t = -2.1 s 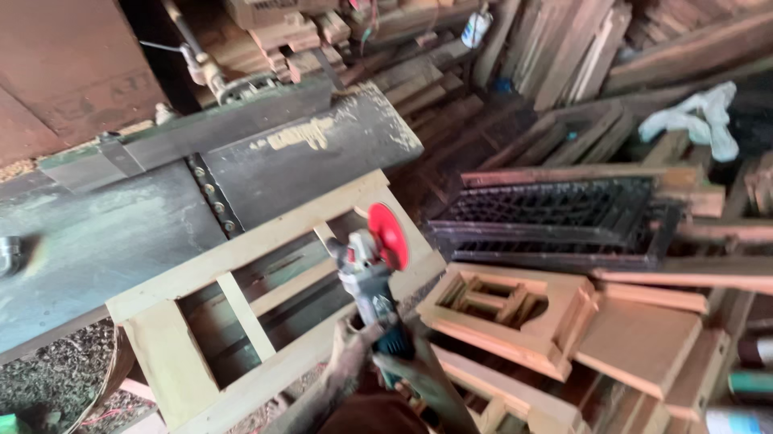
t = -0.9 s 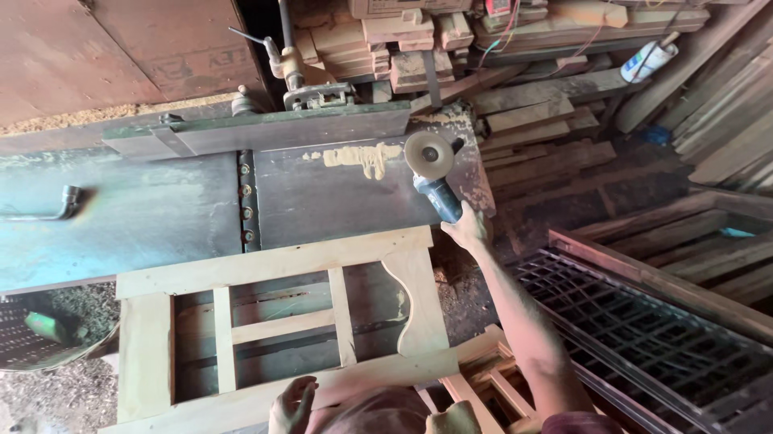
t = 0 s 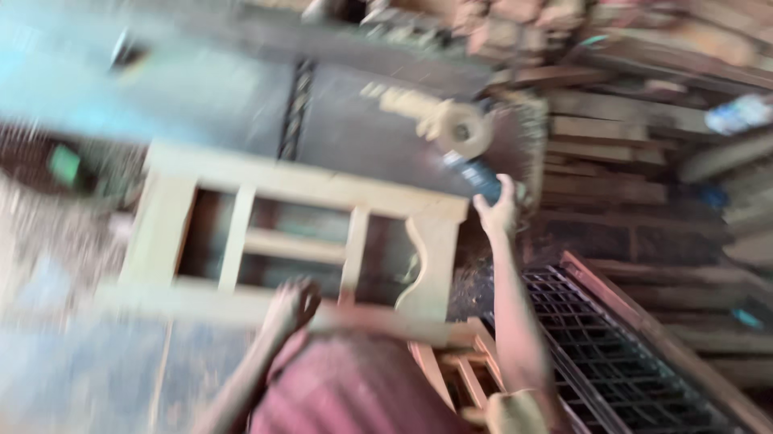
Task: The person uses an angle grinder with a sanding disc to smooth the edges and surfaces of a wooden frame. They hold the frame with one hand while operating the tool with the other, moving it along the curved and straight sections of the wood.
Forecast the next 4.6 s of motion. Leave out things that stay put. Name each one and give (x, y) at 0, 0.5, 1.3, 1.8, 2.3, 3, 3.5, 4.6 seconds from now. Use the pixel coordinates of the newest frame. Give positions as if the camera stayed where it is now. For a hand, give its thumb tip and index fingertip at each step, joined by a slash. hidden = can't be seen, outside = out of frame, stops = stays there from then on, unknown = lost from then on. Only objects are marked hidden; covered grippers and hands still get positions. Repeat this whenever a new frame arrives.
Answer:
wooden frame with curved cutout: (294, 248) (291, 244) (303, 245) (285, 272) (240, 298) (225, 246) (254, 232) (181, 422)
left hand: (320, 296)/(317, 290) (287, 308)/(284, 303) (254, 305)/(243, 296) (225, 322)/(229, 324) (133, 379)/(134, 367) (82, 288)/(48, 236) (48, 271)/outside outside
right hand: (476, 196)/(499, 175) (326, 318)/(327, 299) (257, 339)/(261, 294) (234, 372)/(247, 327) (202, 417)/(177, 359) (331, 297)/(372, 263) (444, 271)/(458, 260) (327, 431)/(346, 405)

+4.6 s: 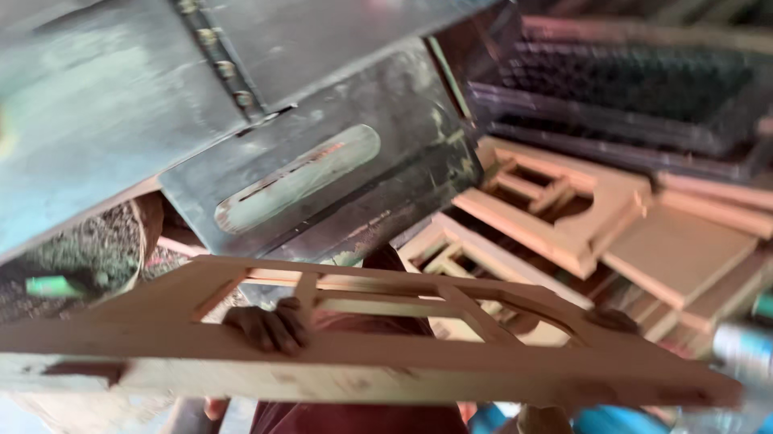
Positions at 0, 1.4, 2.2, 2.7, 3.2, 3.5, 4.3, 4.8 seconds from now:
wooden frame with curved cutout: (372, 313) (455, 394) (403, 324) (406, 336) (406, 348) stops
wooden frame with curved cutout: (471, 265) (471, 265) (471, 265) (471, 265) (471, 265) (474, 272) (454, 254) (459, 246)
left hand: (216, 417)/(266, 344) (460, 267)/(451, 268) (407, 245)/(404, 251) (393, 237)/(391, 243) (386, 249)/(383, 253) (382, 249)/(378, 254) (430, 262)/(425, 256) (422, 265)/(421, 246)
right hand: (486, 237)/(477, 219) (542, 404)/(553, 414) (466, 343)/(478, 354) (471, 355)/(481, 367) (557, 356)/(552, 363) (542, 313)/(568, 326) (481, 281)/(482, 281) (522, 251)/(509, 243)

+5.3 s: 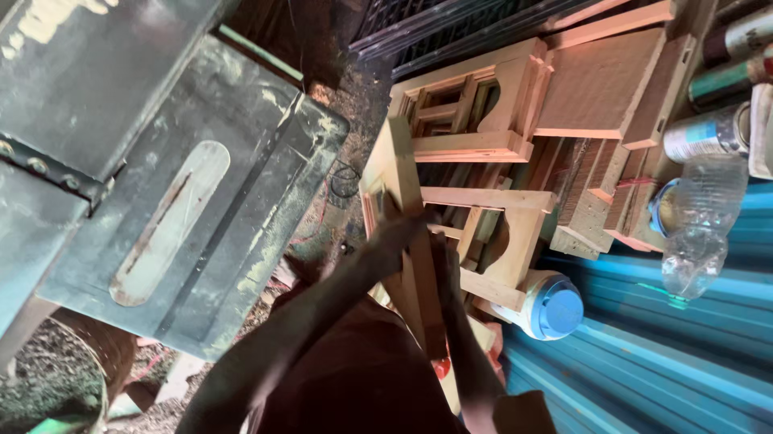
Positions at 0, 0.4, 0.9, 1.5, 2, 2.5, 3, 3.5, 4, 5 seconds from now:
wooden frame with curved cutout: (401, 235) (413, 245) (347, 238) (198, 275) (191, 288) (186, 278) (199, 243) (228, 225) (209, 247) (177, 249)
left hand: (438, 220)/(431, 198) (462, 246)/(424, 204) (328, 282)/(364, 224) (94, 380)/(76, 358) (127, 386)/(134, 380) (117, 375)/(122, 368) (131, 361)/(135, 363) (149, 358)/(148, 388) (165, 359)/(130, 411) (172, 352)/(134, 402)
right hand: (445, 246)/(433, 239) (435, 243)/(423, 235) (433, 217)/(417, 209) (366, 222)/(367, 203) (328, 233)/(327, 222) (339, 221)/(357, 233) (342, 211)/(347, 213) (310, 57)/(322, 57) (233, 17)/outside (228, 115)/(228, 117)

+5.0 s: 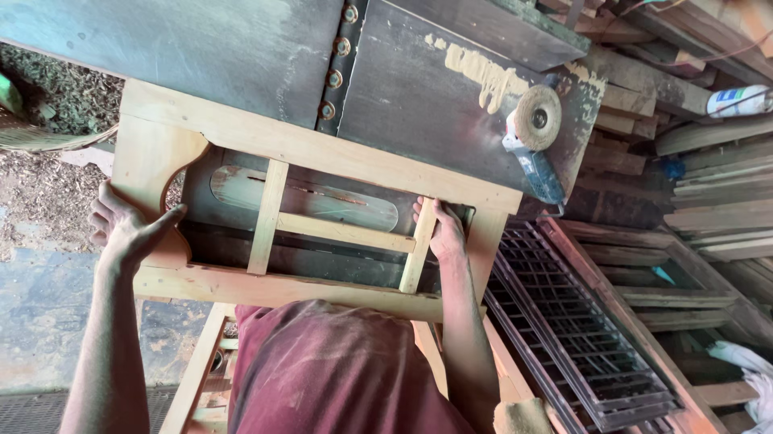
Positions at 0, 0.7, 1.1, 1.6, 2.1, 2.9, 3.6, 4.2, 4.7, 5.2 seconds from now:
angle grinder with red sanding disc: (534, 145) (534, 145) (534, 145) (534, 145) (534, 145) (577, 180) (552, 380) (321, 293) (250, 224) (199, 171)
left hand: (186, 213)/(102, 185) (183, 211)/(101, 182) (185, 214)/(107, 182) (186, 210)/(112, 182) (185, 211)/(107, 183) (190, 215)/(92, 178) (274, 256)/(243, 201) (249, 299)/(243, 295) (169, 225)/(159, 223) (122, 163)/(112, 160)
right hand: (435, 202)/(430, 194) (442, 197)/(427, 197) (448, 194)/(429, 203) (446, 198)/(429, 203) (490, 194)/(492, 194) (557, 216)/(581, 220) outside/(495, 417) (361, 415)/(348, 307) (285, 332)/(290, 226) (182, 205)/(203, 211)

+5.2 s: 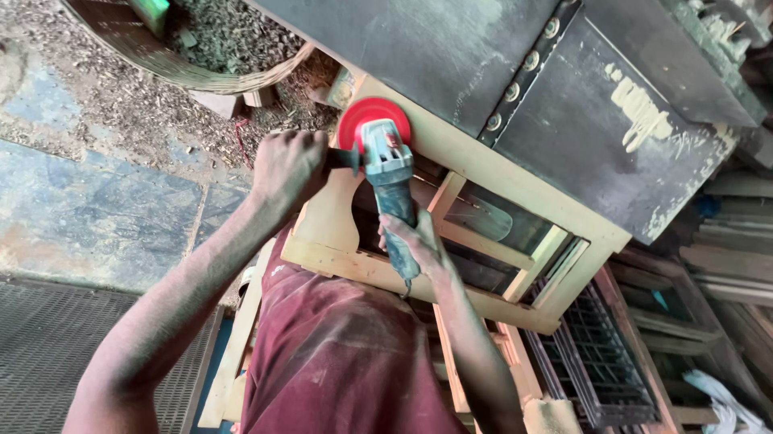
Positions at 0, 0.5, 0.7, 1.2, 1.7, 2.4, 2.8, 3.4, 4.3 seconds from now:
angle grinder with red sanding disc: (389, 181) (422, 183) (444, 192) (470, 229) (468, 238) (466, 245) (467, 246) (461, 263) (455, 258)
left hand: (321, 156)/(312, 151) (367, 162)/(348, 150) (382, 161)/(376, 152) (413, 186)/(417, 172) (416, 194)/(413, 185) (413, 201)/(404, 199) (418, 195)/(408, 196) (411, 212)/(403, 212) (409, 209)/(397, 211)
right hand: (386, 219)/(384, 218) (417, 217)/(411, 216) (440, 225)/(430, 222) (468, 258)/(454, 258) (465, 267)/(453, 266) (461, 275)/(449, 275) (464, 275)/(449, 277) (455, 289)/(443, 289) (447, 285)/(434, 289)

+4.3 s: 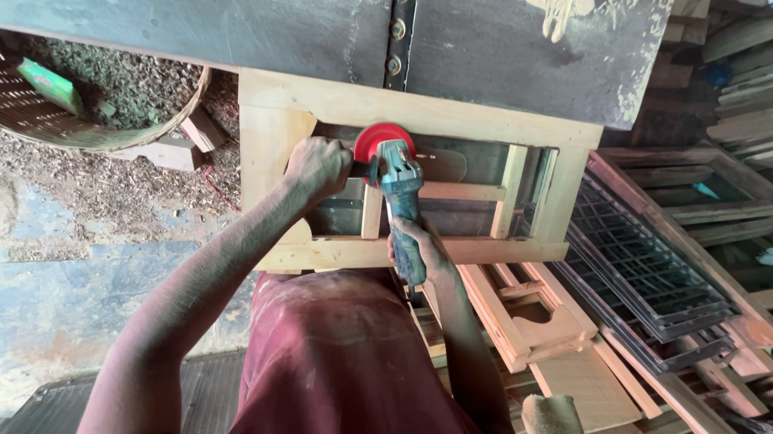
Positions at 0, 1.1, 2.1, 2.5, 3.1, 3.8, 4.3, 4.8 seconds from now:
angle grinder with red sanding disc: (400, 193) (389, 232) (409, 261) (399, 249) (395, 270) (408, 298) (382, 316) (380, 313)
left hand: (343, 166)/(333, 173) (333, 209)/(326, 212) (356, 236)/(350, 237) (346, 224)/(334, 224) (339, 257)/(336, 253) (350, 286)/(344, 279) (332, 308)/(323, 304) (325, 301)/(319, 298)
right hand: (398, 220)/(393, 231) (386, 261)/(384, 263) (405, 293)/(404, 297) (397, 280)/(396, 278) (394, 305)/(393, 301) (405, 333)/(405, 323) (385, 356)/(385, 346) (383, 350)/(382, 340)

